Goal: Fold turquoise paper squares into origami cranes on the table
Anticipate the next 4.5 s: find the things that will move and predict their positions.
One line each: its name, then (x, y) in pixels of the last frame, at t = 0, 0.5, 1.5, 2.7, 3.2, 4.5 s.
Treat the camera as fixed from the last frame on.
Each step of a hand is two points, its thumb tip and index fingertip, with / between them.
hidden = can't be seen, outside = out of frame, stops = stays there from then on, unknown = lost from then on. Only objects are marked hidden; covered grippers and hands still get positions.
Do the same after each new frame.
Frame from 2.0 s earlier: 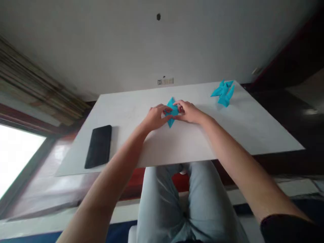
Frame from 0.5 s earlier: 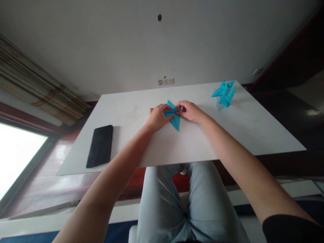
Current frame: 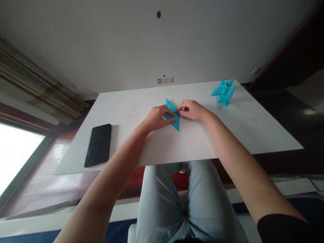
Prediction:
left hand: (175, 120)/(174, 117) (168, 113)/(168, 110) (174, 115)/(172, 115) (164, 111)/(170, 107) (171, 119)/(172, 104) (175, 124)/(173, 114)
right hand: (177, 113)/(177, 114) (179, 106)/(180, 107) (180, 112)/(178, 113) (176, 107)/(180, 110) (179, 99)/(182, 110) (175, 107)/(181, 110)

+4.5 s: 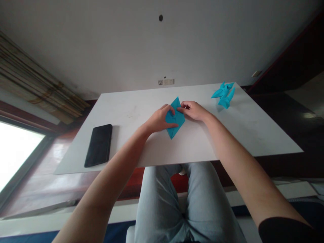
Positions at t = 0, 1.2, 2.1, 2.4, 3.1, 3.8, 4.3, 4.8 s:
left hand: (176, 125)/(174, 115) (169, 109)/(167, 104) (173, 121)/(174, 110) (175, 124)/(174, 109) (170, 117)/(168, 109) (172, 123)/(167, 111) (171, 119)/(167, 114) (166, 114)/(168, 110)
right hand: (175, 109)/(182, 112) (175, 118)/(171, 111) (176, 115)/(173, 106) (175, 117)/(170, 109) (175, 114)/(177, 109) (175, 118)/(178, 110) (174, 118)/(177, 114) (174, 111)/(178, 111)

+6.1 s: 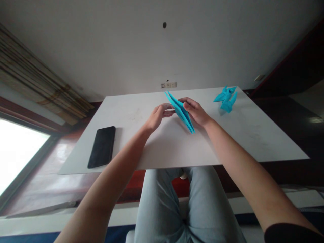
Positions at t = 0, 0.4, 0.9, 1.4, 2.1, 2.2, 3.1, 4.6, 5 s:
partly folded turquoise paper: (180, 111) (174, 110) (173, 117) (173, 120) stops
left hand: (169, 102)/(174, 108) (176, 107)/(176, 107) (170, 114)/(167, 106) (174, 118)/(174, 116) (169, 119)/(168, 113) (168, 119)/(164, 113) (170, 121)/(170, 115) (169, 119)/(167, 112) (167, 119)/(171, 118)
right hand: (181, 103)/(177, 104) (174, 110)/(170, 109) (178, 116)/(177, 113) (181, 118)/(180, 116) (174, 122)/(174, 119) (174, 122)/(171, 116) (176, 121)/(174, 118) (175, 120)/(175, 112) (178, 119)/(174, 117)

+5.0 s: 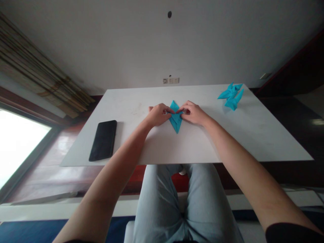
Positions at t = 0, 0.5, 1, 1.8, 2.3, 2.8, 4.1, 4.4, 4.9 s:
partly folded turquoise paper: (176, 117) (176, 117) (176, 118) (178, 107) (178, 110) (179, 111) (176, 111) (175, 115) (176, 118)
left hand: (169, 115)/(173, 114) (174, 118)/(168, 110) (174, 114)/(170, 113) (175, 103)/(173, 101) (177, 103)/(173, 106) (182, 106)/(172, 105) (174, 107)/(169, 103) (173, 113)/(170, 109) (177, 116)/(176, 112)
right hand: (181, 115)/(176, 113) (177, 117)/(179, 110) (177, 114)/(180, 112) (179, 103)/(183, 99) (179, 106)/(180, 100) (178, 105)/(183, 106) (176, 111)/(175, 107) (177, 116)/(175, 113) (180, 113)/(178, 110)

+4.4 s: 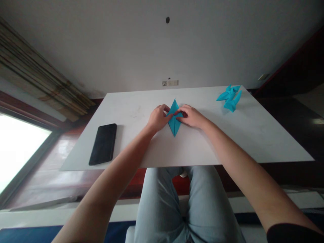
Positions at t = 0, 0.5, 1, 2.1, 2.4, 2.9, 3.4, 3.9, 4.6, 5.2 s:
partly folded turquoise paper: (175, 117) (176, 121) (175, 120) (175, 118) (175, 118) (175, 115) (176, 108) (176, 106) stops
left hand: (172, 115)/(169, 111) (176, 118)/(175, 114) (174, 118)/(175, 114) (173, 119)/(170, 115) (172, 118)/(167, 115) (174, 114)/(169, 113) (177, 107)/(169, 107) (175, 106)/(169, 107) (174, 109)/(170, 109) (173, 109)/(170, 109)
right hand: (177, 119)/(175, 116) (179, 115)/(177, 113) (176, 120)/(177, 117) (177, 118)/(175, 113) (177, 119)/(178, 113) (176, 115)/(180, 112) (178, 108)/(182, 105) (176, 107)/(183, 105) (174, 109)/(181, 104) (173, 109)/(180, 104)

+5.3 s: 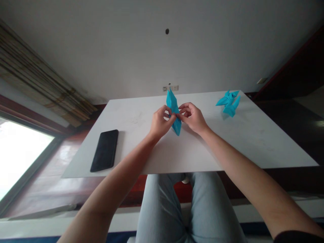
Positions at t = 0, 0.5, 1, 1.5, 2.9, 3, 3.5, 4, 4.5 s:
left hand: (174, 115)/(171, 115) (172, 114)/(170, 116) (174, 111)/(173, 114) (175, 108)/(170, 117) (175, 108)/(176, 117) (175, 108)/(178, 117) (178, 110)/(177, 115) (178, 110)/(171, 115) (175, 108)/(168, 105)
right hand: (173, 115)/(179, 110) (174, 114)/(179, 111) (175, 113)/(178, 114) (177, 111)/(181, 106) (176, 113)/(180, 111) (176, 114)/(180, 111) (177, 115)/(183, 113) (176, 112)/(180, 112) (179, 111)/(179, 108)

